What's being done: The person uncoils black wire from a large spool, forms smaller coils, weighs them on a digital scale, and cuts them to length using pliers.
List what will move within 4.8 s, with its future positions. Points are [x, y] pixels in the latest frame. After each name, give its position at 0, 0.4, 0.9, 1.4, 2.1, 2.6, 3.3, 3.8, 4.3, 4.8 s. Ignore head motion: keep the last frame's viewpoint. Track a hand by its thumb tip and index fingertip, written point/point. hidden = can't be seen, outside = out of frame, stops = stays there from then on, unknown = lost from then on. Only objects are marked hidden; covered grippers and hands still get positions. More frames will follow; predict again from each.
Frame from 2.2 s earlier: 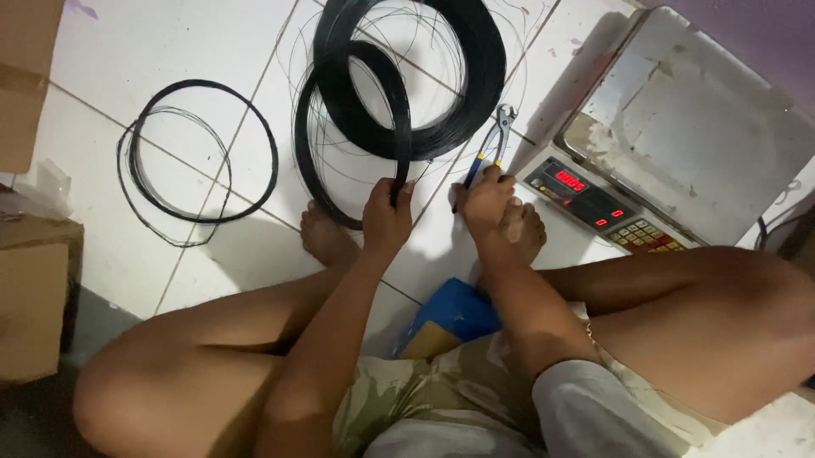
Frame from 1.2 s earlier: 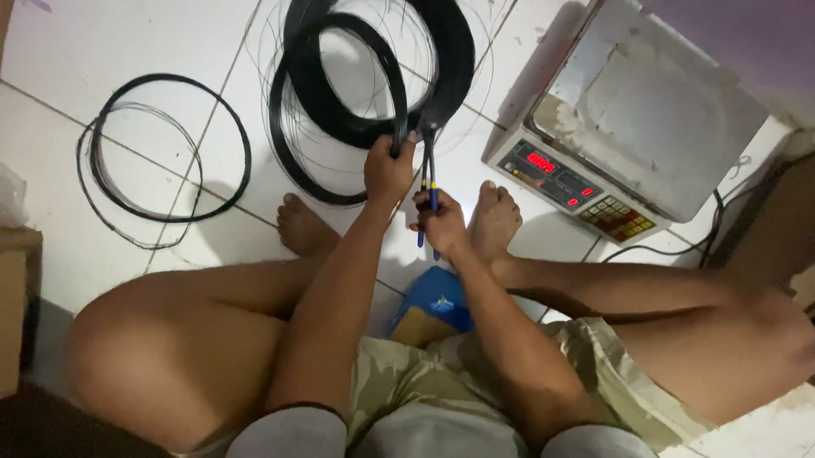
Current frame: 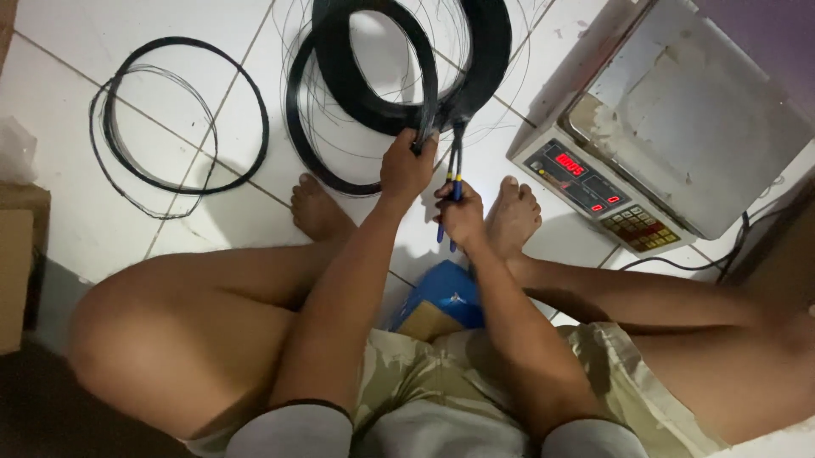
medium coil of black wire: [360, 97] [348, 94] [339, 19] outside [343, 10] [324, 24] [355, 63] stops
blue-handled cutting pliers: [453, 181] [428, 155] [446, 130] [473, 135] [445, 120] [436, 123] [429, 86] [397, 68] [400, 59] [420, 93]
left hand: [437, 136]/[427, 146] [419, 135]/[411, 147] [373, 66]/[376, 103] [353, 75]/[369, 104] [346, 78]/[364, 117] [325, 77]/[350, 113] [369, 152]/[383, 179] [374, 139]/[390, 166] [382, 146]/[397, 165] [382, 141]/[391, 166]
right hand: [443, 203]/[441, 196] [428, 189]/[418, 169] [434, 172]/[427, 143] [445, 169]/[437, 146] [434, 160]/[423, 137] [422, 163]/[414, 139] [414, 146]/[398, 115] [398, 141]/[379, 103] [401, 130]/[386, 93] [409, 145]/[403, 123]

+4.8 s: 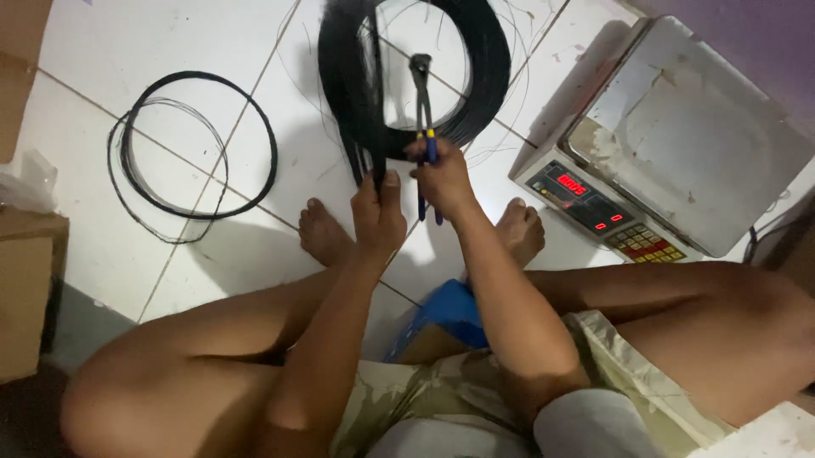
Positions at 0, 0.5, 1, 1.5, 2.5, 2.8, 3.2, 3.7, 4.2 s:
medium coil of black wire: [360, 102] [347, 95] [349, 95] [294, 96] [253, 104] [358, 95] [501, 44] [394, 42] [383, 94]
blue-handled cutting pliers: [425, 134] [417, 168] [415, 161] [431, 164] [398, 201] stops
left hand: [389, 173]/[398, 196] [369, 153]/[387, 177] [376, 155]/[393, 167] [316, 156]/[339, 167] [248, 164]/[279, 196] [398, 205]/[378, 203] [475, 227]/[496, 228] [420, 200]/[417, 203] [429, 222]/[419, 206]
right hand: [415, 172]/[409, 151] [429, 197]/[407, 173] [432, 186]/[422, 185] [421, 184]/[436, 156] [366, 177]/[376, 165] [566, 63]/[482, 59] outside/[756, 5] [520, 57]/[540, 83] [464, 83]/[477, 110]

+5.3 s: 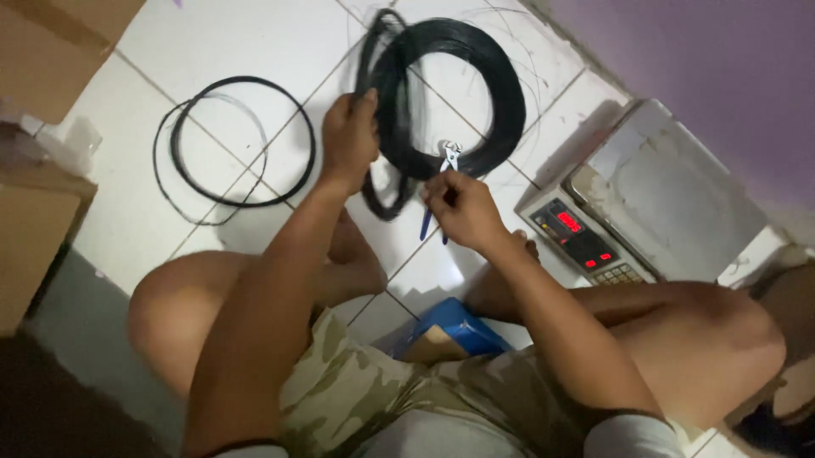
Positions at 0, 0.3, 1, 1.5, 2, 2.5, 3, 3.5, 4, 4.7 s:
medium coil of black wire: [386, 114] [366, 112] [387, 132] [404, 131] [401, 141] [396, 148] [380, 134] [384, 184] [366, 148] [347, 79]
left hand: [370, 96]/[377, 109] [376, 102]/[383, 127] [396, 117]/[398, 145] [399, 86]/[414, 136] [419, 125]/[412, 145] [409, 147]/[404, 158] [396, 113]/[392, 135] [428, 179]/[423, 182] [422, 116]/[406, 143] [348, 33]/[327, 81]
right hand: [427, 194]/[428, 188] [424, 180]/[425, 163] [391, 200]/[385, 189] [439, 170]/[437, 159] [424, 160]/[429, 135] [466, 144]/[456, 138] [532, 125]/[526, 131] [402, 139]/[384, 115] [435, 113]/[407, 87] [452, 92]/[478, 1]

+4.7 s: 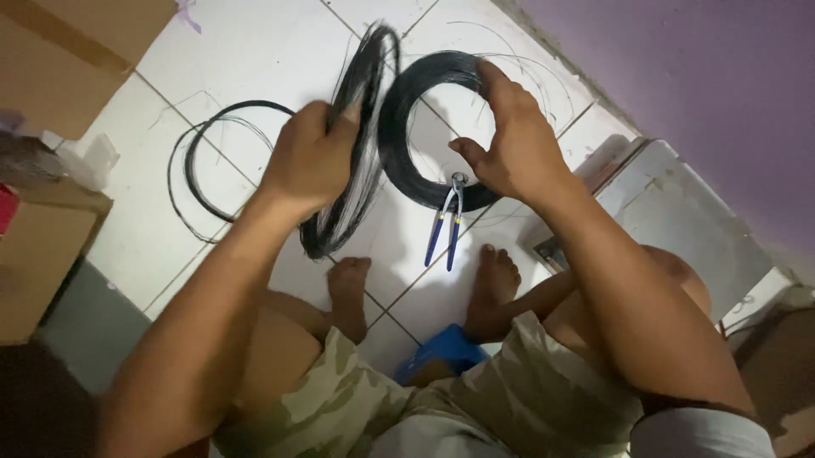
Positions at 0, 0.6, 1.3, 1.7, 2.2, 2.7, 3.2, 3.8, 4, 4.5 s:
medium coil of black wire: [353, 142] [379, 195] [334, 203] [337, 192] [362, 177] [359, 184] [360, 184] [357, 181] [335, 173] [291, 182]
blue-handled cutting pliers: [450, 218] [450, 218] [446, 213] [446, 217] [419, 206] [406, 211] [406, 214] [427, 212] [440, 211] [412, 220]
left hand: [355, 101]/[334, 145] [361, 165]/[350, 147] [306, 194]/[302, 166] [323, 180]/[317, 152] [378, 149]/[394, 161] [379, 154]/[388, 184] [383, 159]/[389, 188] [362, 145]/[367, 172] [316, 131]/[333, 159] [273, 167]/[283, 158]
right hand: [455, 146]/[481, 63] [437, 195]/[453, 164] [430, 244]/[458, 235] [435, 238]/[456, 219] [412, 241]/[415, 228] [415, 254]/[405, 227] [411, 252]/[400, 228] [428, 245]/[426, 230] [436, 241]/[432, 225] [419, 246]/[407, 227]

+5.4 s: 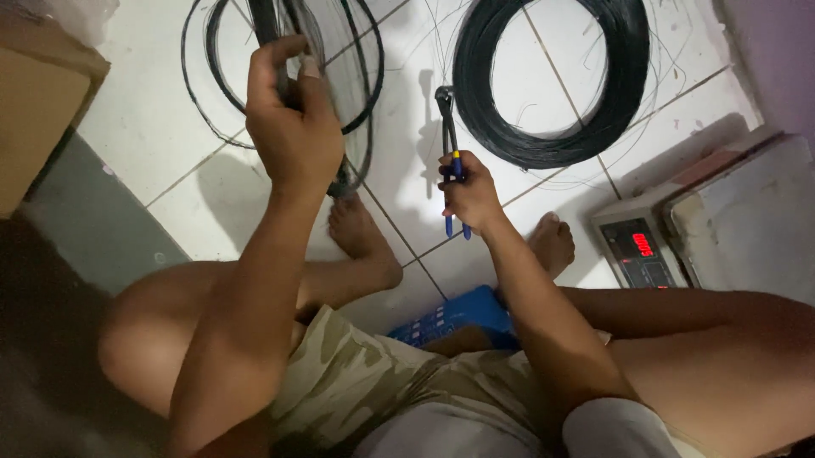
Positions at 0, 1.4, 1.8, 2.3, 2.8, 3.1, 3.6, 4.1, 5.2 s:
medium coil of black wire: [312, 83] [437, 91] [418, 106] [381, 93] [439, 100] [447, 107] [420, 109] [393, 104] [403, 110]
blue-handled cutting pliers: [452, 158] [587, 159] [587, 159] [587, 159] [587, 159] [587, 159] [546, 139] [459, 155] [439, 161]
left hand: [304, 67]/[309, 51] [455, 97]/[450, 76] [439, 103]/[437, 83] [369, 77]/[364, 51] [436, 93]/[435, 75] [439, 91]/[455, 80] [397, 95]/[415, 79] [384, 101]/[405, 77] [389, 100]/[408, 78]
right hand: [449, 193]/[440, 165] [524, 18]/outside outside [776, 58]/[792, 19] [636, 1]/outside [555, 98]/[569, 97] [500, 166]/[505, 164] [443, 197]/[436, 176] [429, 196]/[425, 182]

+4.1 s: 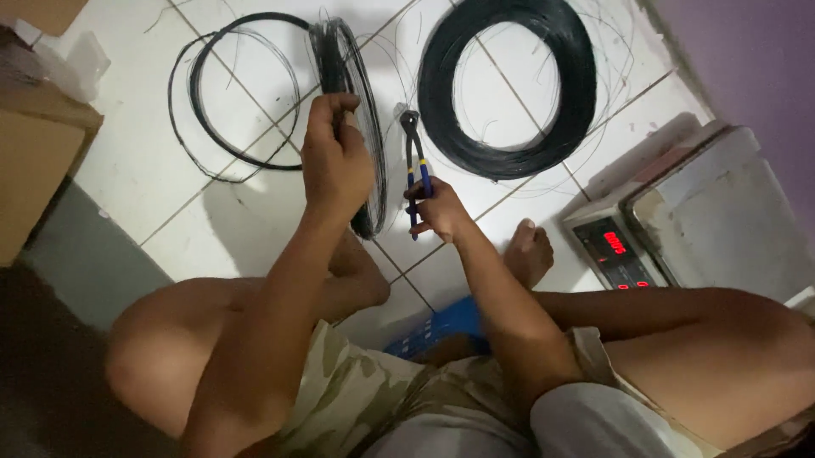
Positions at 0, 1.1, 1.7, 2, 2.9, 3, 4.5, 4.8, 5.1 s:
medium coil of black wire: [349, 127] [359, 132] [362, 136] [359, 136] [334, 124] [328, 125] outside [677, 170] [637, 186]
left hand: [341, 126]/[357, 103] [344, 125]/[360, 104] [346, 129]/[363, 104] [347, 120]/[359, 102] [328, 126]/[343, 99] [323, 127]/[336, 98] unknown
right hand: [417, 211]/[410, 192] [405, 212]/[400, 199] [405, 213]/[405, 205] [428, 208]/[422, 198] [486, 132]/[473, 132] [580, 120]/[564, 124] unknown

